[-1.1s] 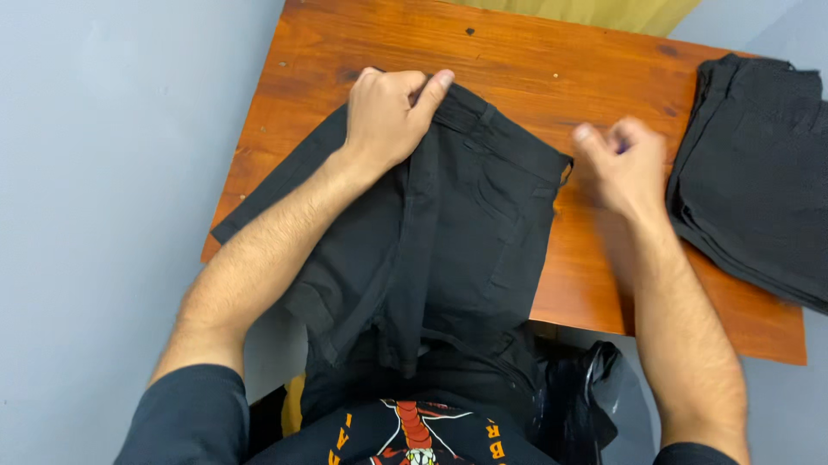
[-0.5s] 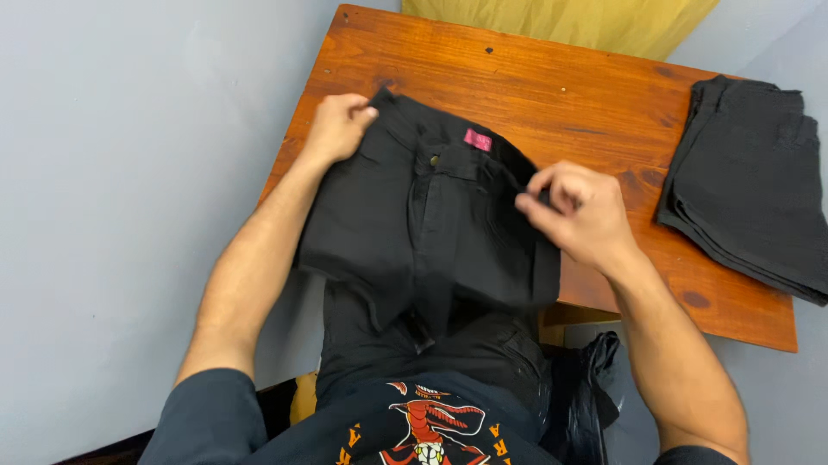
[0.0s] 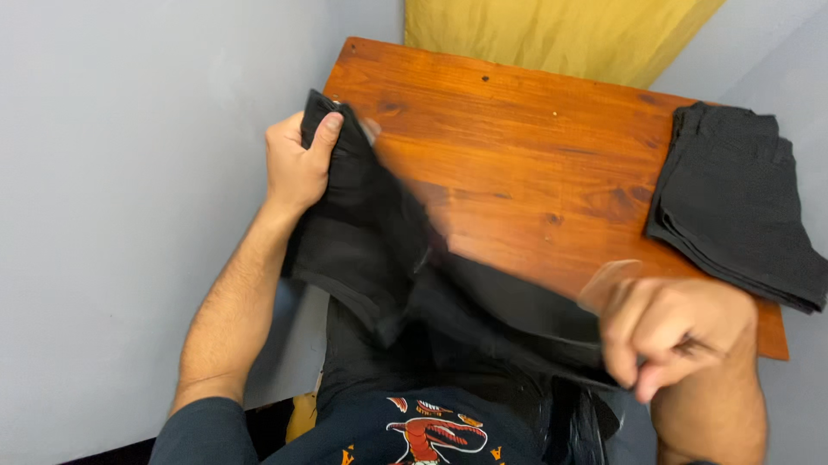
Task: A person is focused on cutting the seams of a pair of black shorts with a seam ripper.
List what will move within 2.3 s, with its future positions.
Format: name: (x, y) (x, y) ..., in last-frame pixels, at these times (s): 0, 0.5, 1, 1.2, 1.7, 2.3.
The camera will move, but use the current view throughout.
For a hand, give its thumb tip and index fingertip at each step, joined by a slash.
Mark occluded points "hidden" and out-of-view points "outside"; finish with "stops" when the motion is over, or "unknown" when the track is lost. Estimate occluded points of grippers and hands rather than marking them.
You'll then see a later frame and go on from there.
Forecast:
black shorts with pink label: (417, 271) (469, 216) (465, 231) stops
seam ripper with string loop: (692, 346) (705, 98) (543, 203) stops
left hand: (332, 118)/(321, 148) (362, 81)/(350, 97) (445, 177)/(431, 138) (442, 162)/(436, 127) (457, 212)/(461, 208) (458, 193)/(453, 194)
right hand: (629, 362)/(663, 337) (667, 124)/(684, 127) (533, 203)/(549, 218) stops

